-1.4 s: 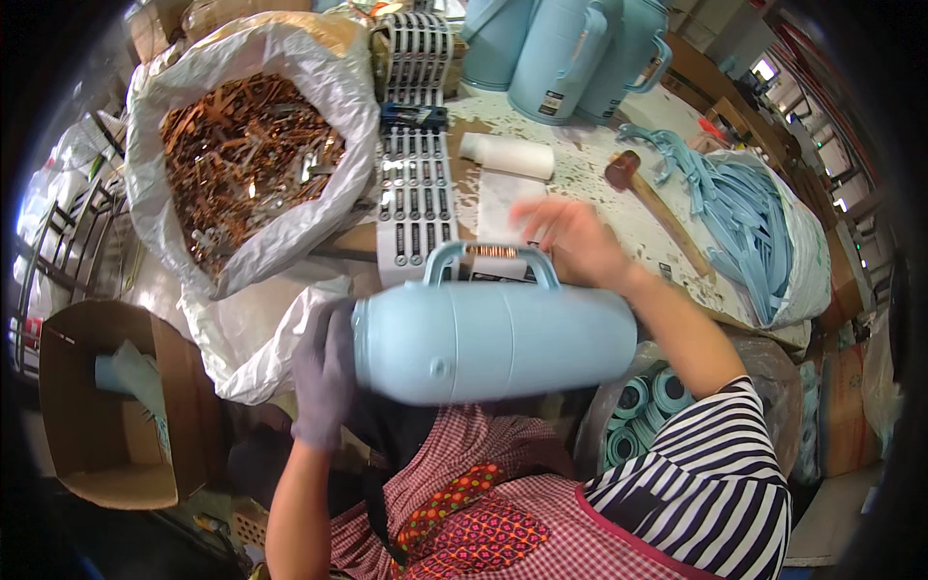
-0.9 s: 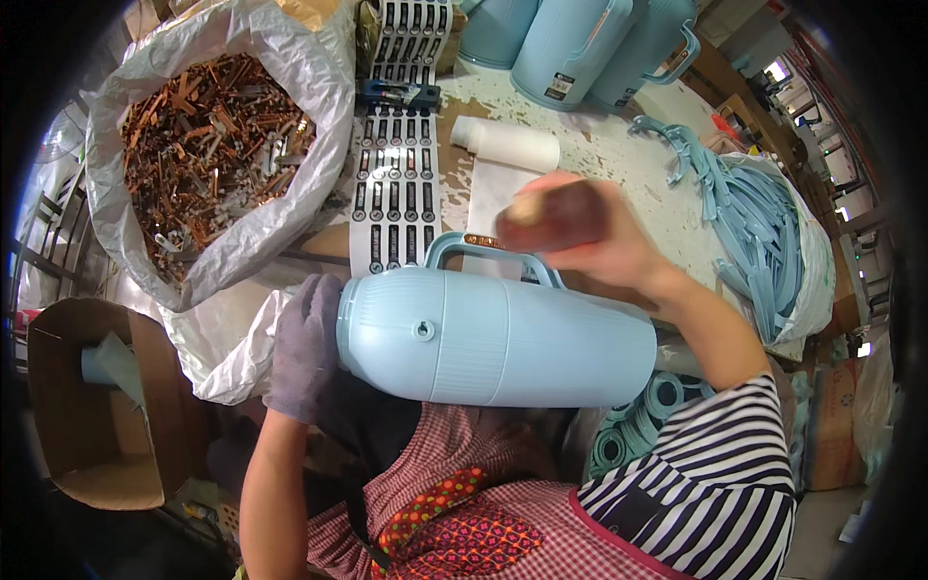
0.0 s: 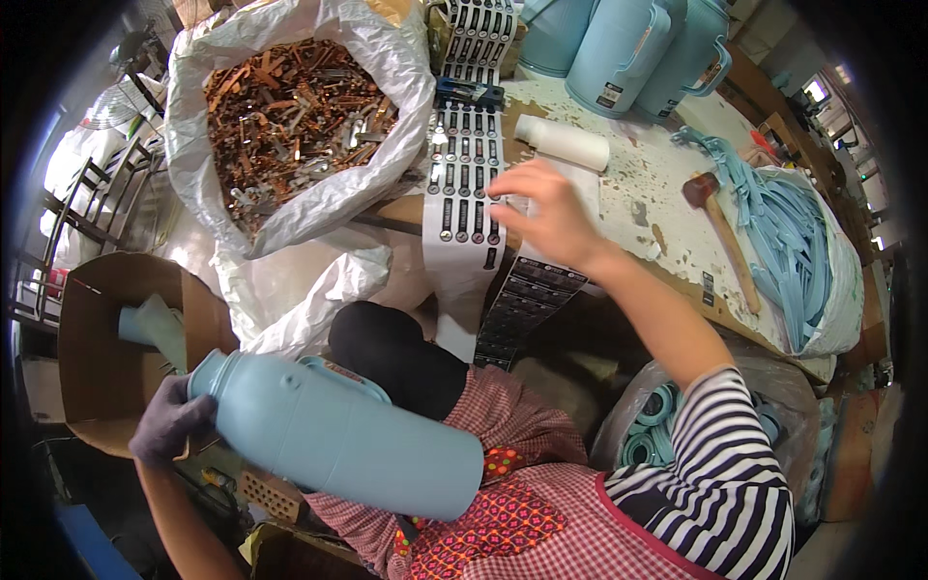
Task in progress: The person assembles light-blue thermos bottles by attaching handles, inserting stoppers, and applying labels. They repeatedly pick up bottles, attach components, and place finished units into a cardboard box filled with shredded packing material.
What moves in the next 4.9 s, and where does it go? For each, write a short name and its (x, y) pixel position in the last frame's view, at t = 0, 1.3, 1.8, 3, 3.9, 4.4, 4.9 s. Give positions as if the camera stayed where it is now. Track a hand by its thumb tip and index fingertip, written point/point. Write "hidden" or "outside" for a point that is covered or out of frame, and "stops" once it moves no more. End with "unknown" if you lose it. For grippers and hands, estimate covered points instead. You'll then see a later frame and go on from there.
light-blue thermos shell: (336, 435) (334, 423) (331, 418) (326, 448) (346, 429) (363, 413) (368, 409)
rectangular barcode label: hidden hidden hidden hidden (581, 154) (452, 464) (427, 484)
left hand: (210, 394)/(218, 401) (269, 397)/(260, 372) (306, 413)/(255, 374) (197, 382)/(216, 360) (238, 339)/(250, 345) (261, 324)/(272, 328) (265, 320)/(272, 327)
right hand: (512, 203)/(506, 180) (322, 410)/(327, 408) (323, 403)/(331, 401) (493, 230)/(496, 215) (580, 150)/(586, 140) (448, 453)/(450, 446) (415, 484)/(427, 460)

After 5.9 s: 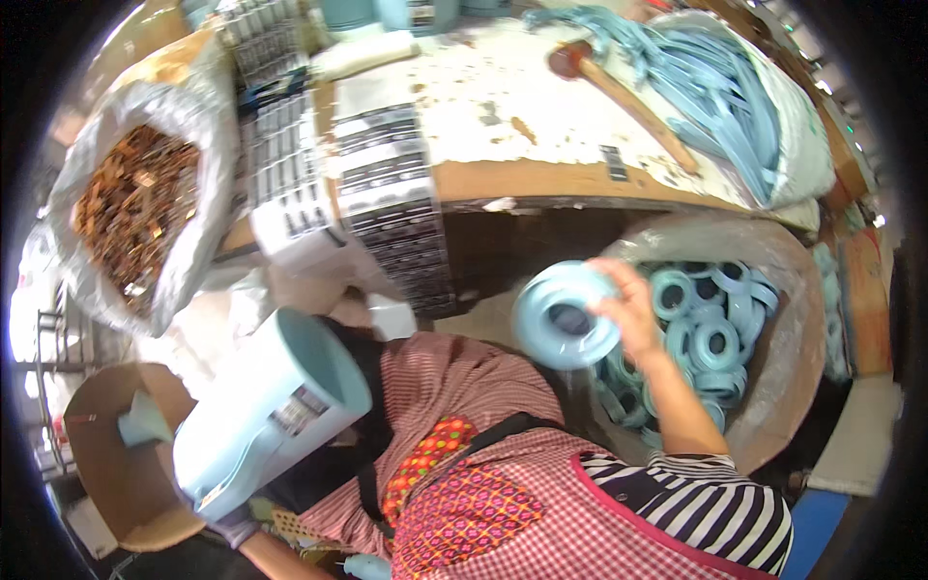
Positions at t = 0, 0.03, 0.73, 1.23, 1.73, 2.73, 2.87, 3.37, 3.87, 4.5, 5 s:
light-blue thermos shell: (273, 413) (276, 403) (295, 449) (283, 464) (331, 476) (262, 494) (262, 494) (260, 506) (292, 491) (160, 368) hidden
rectangular barcode label: (299, 410) (305, 397) (333, 437) hidden hidden hidden hidden hidden hidden hidden hidden
light-blue round base cap: (567, 315) (533, 339) (310, 381) (333, 327) hidden hidden hidden hidden hidden hidden hidden
light-blue U-shaped carry handle: hidden hidden hidden hidden hidden (138, 173) (115, 352) (136, 394) (191, 376) (273, 238) hidden
left hand: (193, 468)/(179, 451) (198, 464)/(180, 448) (247, 534)/(245, 506) (217, 545)/(207, 529) outside (141, 432)/(121, 381) (151, 483)/(147, 464) (198, 500)/(192, 474) (235, 468)/(245, 454) (177, 494)/(166, 469) outside
right hand: (590, 309)/(593, 280) (555, 319)/(551, 285) (347, 442)/(321, 390) (316, 306)/(314, 321) (334, 378)/(346, 376) (251, 328)/(268, 312) (207, 408)/(225, 420) (216, 464)/(238, 463) (272, 396)/(307, 415) (321, 253)/(300, 239) unknown

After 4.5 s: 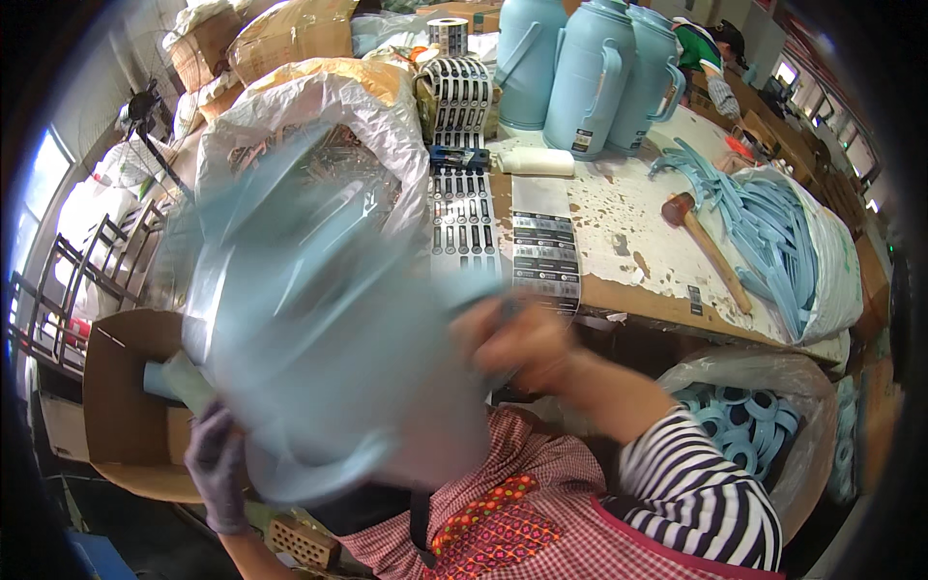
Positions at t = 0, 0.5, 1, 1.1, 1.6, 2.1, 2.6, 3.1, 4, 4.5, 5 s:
light-blue thermos shell: (341, 348) hidden hidden hidden (667, 92) stops
light-blue thermos shell: outside outside outside outside (325, 561) (290, 544) (124, 465) (350, 508) (400, 490) (371, 515) (388, 432)
white gasket ring: hidden hidden hidden hidden hidden hidden (313, 330) (259, 523) (315, 503) hidden hidden
left hand: (227, 462)/(224, 435) outside outside outside outside (204, 579)/(207, 559) (116, 490)/(116, 497) (319, 576)/(249, 545) outside/(320, 561) (363, 554)/(326, 538) (351, 507)/(337, 498)

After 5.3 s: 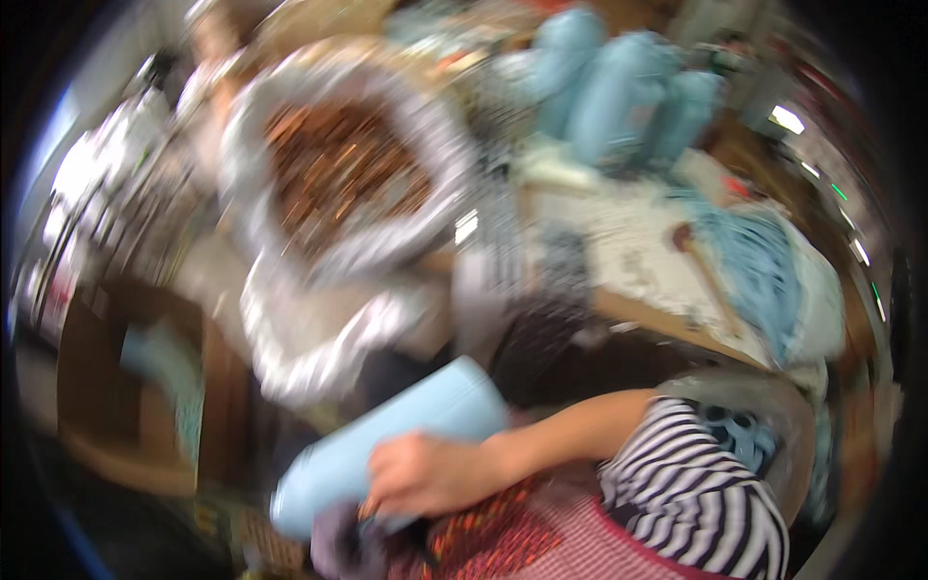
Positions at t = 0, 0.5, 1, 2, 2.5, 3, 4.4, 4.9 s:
light-blue thermos shell: (392, 442) (383, 472) (382, 467) (420, 498) (418, 500) (413, 503) (570, 349) (381, 454)
wooden-handled mallet: (705, 275) (705, 275) (705, 275) (705, 275) (705, 275) (705, 275) (567, 259) (681, 259)
copper-colored trim strip: hidden (391, 529) (387, 513) (362, 460) (371, 453) (378, 467) hidden (380, 376)
left hand: (381, 519)/(350, 504) (429, 542)/(368, 520) (407, 534)/(368, 514) (362, 470)/(350, 441) (353, 467)/(360, 444) (364, 475)/(356, 456) (455, 294)/(456, 303) (257, 351)/(257, 381)
right hand: (390, 512)/(387, 503) (416, 527)/(404, 523) (419, 485)/(394, 470) (369, 452)/(353, 442) (398, 453)/(394, 443) (394, 467)/(387, 453) (581, 279)/(565, 266) (588, 252)/(585, 241)

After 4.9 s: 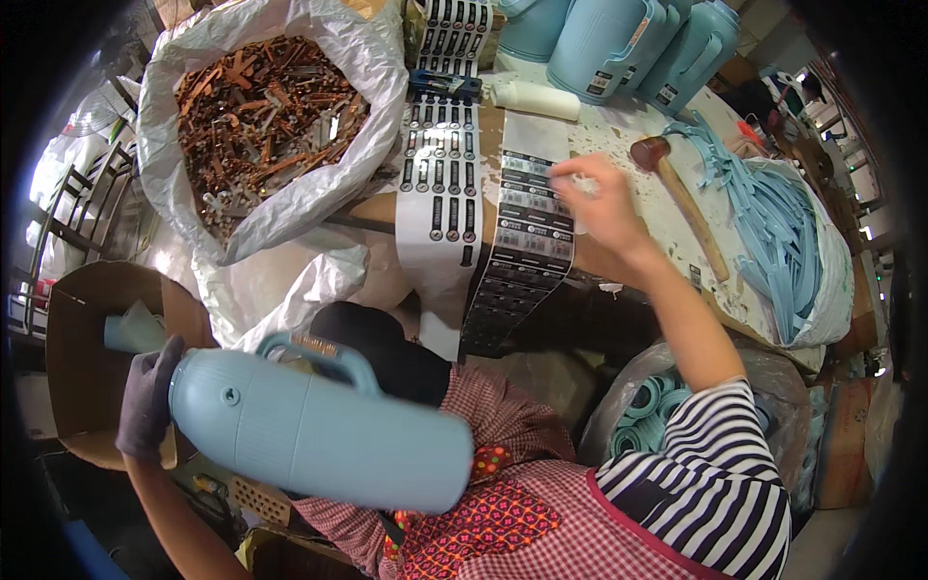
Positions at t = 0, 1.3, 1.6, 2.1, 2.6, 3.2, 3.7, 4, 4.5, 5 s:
light-blue thermos shell: (322, 432) (317, 427) (320, 424) (336, 429) (334, 436) (355, 416) (360, 411) (357, 415) (341, 427) (344, 430)
narrow black label sticker: hidden (291, 427) (300, 417) (316, 421) hidden hidden hidden hidden hidden hidden
rectangular barcode label: hidden hidden hidden hidden (559, 160) (446, 344) (437, 475) (431, 473) (410, 486) (405, 487)
left hand: (183, 340)/(190, 370) (256, 412)/(242, 386) (290, 423)/(239, 388) (250, 339)/(235, 343) (217, 359)/(227, 360) (245, 329)/(250, 337) (255, 322)/(252, 338) (247, 328)/(242, 337) (350, 457)/(321, 418) (224, 383)/(215, 371)
right hand: (562, 185)/(558, 172) (294, 416)/(304, 413) (301, 411)/(310, 408) (307, 430)/(308, 354) (534, 157)/(538, 149) (457, 357)/(459, 347) (405, 479)/(409, 472) (410, 456)/(416, 424) (637, 410)/(651, 408) (601, 475)/(614, 472)

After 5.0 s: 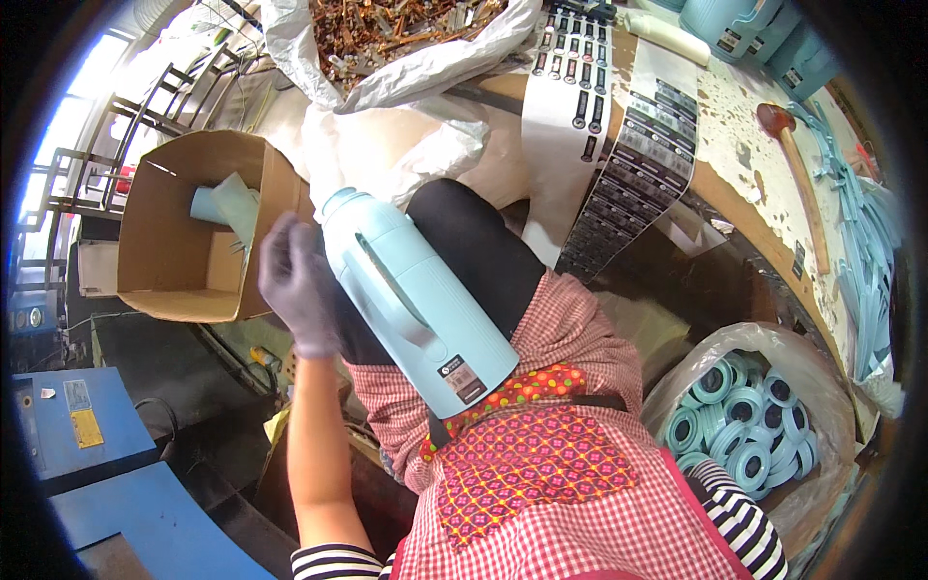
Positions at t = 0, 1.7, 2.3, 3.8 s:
light-blue thermos shell: (418, 304) (390, 299) (343, 262) (382, 346)
rectangular barcode label: (463, 380) (479, 329) hidden hidden
light-blue round base cap: hidden (485, 195) (504, 180) hidden
left hand: (306, 231)/(299, 221) (262, 364)/(277, 331) (208, 348)/(208, 318) (285, 282)/(300, 279)
right hand: (647, 450)/(660, 452) (497, 321)/(481, 226) (505, 220)/(493, 189) (403, 261)/(392, 269)

